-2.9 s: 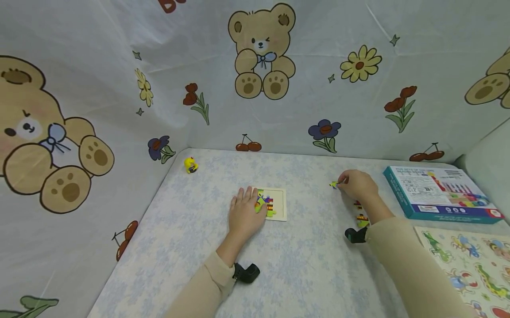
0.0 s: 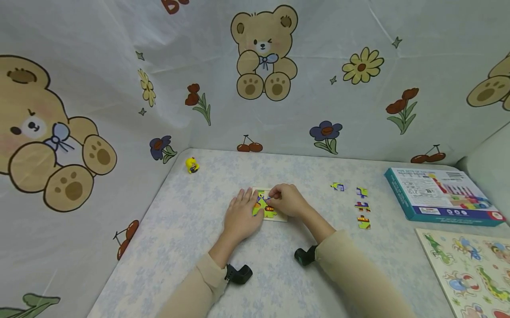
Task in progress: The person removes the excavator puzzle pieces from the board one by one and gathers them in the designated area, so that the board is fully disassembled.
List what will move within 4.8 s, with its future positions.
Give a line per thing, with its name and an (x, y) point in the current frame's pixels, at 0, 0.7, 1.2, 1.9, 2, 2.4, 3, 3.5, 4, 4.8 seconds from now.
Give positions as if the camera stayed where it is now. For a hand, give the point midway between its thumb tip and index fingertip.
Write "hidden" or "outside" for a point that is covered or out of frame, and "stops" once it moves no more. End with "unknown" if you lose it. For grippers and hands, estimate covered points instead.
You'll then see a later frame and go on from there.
red and purple puzzle piece: (269, 202) (268, 202) (269, 203) (269, 202) (269, 202) (269, 201) (269, 201) (270, 201) (271, 199) (294, 197)
right hand: (271, 200) (272, 199) (271, 199) (270, 199) (271, 199) (271, 199) (271, 199) (271, 199) (273, 193) (297, 191)

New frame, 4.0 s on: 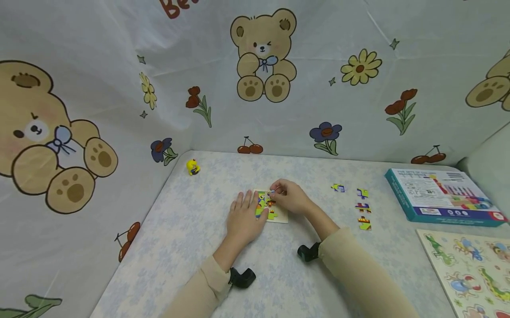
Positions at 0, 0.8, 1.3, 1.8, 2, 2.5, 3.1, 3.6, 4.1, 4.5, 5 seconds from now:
red and purple puzzle piece: (272, 200) (295, 198) (333, 202) (336, 204) stops
right hand: (274, 194) (297, 192) (335, 197) (338, 199) (338, 200) (341, 202) (322, 196) (286, 205) (274, 214) (274, 215) (285, 211)

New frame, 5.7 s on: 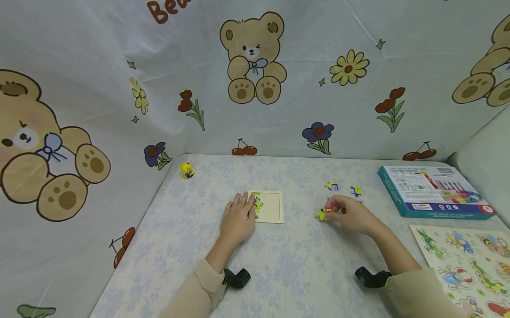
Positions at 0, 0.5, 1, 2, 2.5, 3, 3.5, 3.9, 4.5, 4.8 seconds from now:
lime puzzle piece with red stripe: (323, 214) (330, 216) stops
right hand: (329, 214) (337, 217) (337, 219) (287, 199) (265, 198) stops

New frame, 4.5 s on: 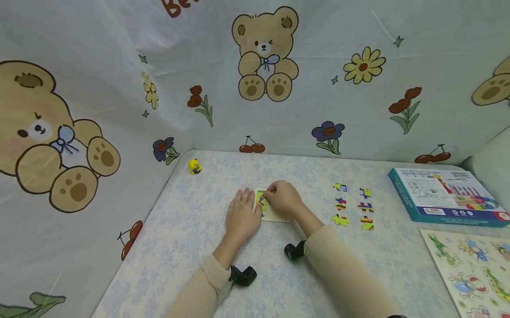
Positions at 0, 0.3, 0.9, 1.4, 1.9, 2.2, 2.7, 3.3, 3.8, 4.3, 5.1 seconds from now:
lime and orange puzzle piece: (264, 203) (264, 203) (264, 203) (264, 203) (264, 203) (264, 203) (264, 203) (261, 204) (261, 203) (276, 196) (320, 201)
right hand: (268, 196) (270, 199) (269, 199) (269, 196) (267, 192) (266, 193) (267, 195) (264, 203) (266, 201) (282, 197) (326, 202)

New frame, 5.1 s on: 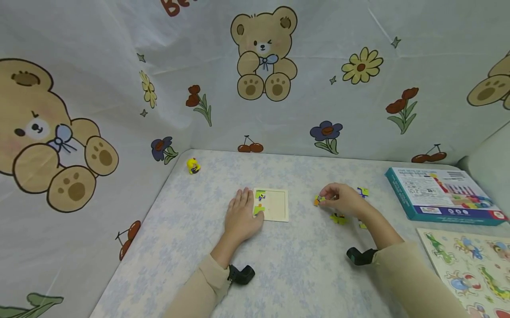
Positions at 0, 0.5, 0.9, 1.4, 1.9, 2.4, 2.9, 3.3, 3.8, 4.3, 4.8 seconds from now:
green corner puzzle piece with purple mark: (261, 194) (261, 194) (261, 194) (261, 194) (259, 196) (259, 196) (261, 193) (275, 186) (316, 182) (320, 183) (321, 186)
right hand: (324, 201) (325, 203) (303, 194) (268, 192) (266, 195) (263, 197) (265, 193) (279, 187) (320, 182) (325, 184) (326, 186)

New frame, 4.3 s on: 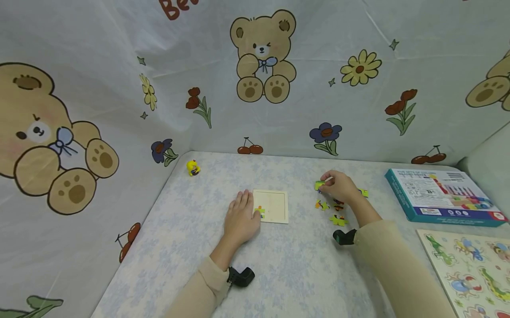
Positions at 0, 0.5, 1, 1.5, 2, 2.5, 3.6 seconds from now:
right hand: (324, 185) (326, 187) (302, 187) (268, 204) (260, 211) (263, 208) unknown

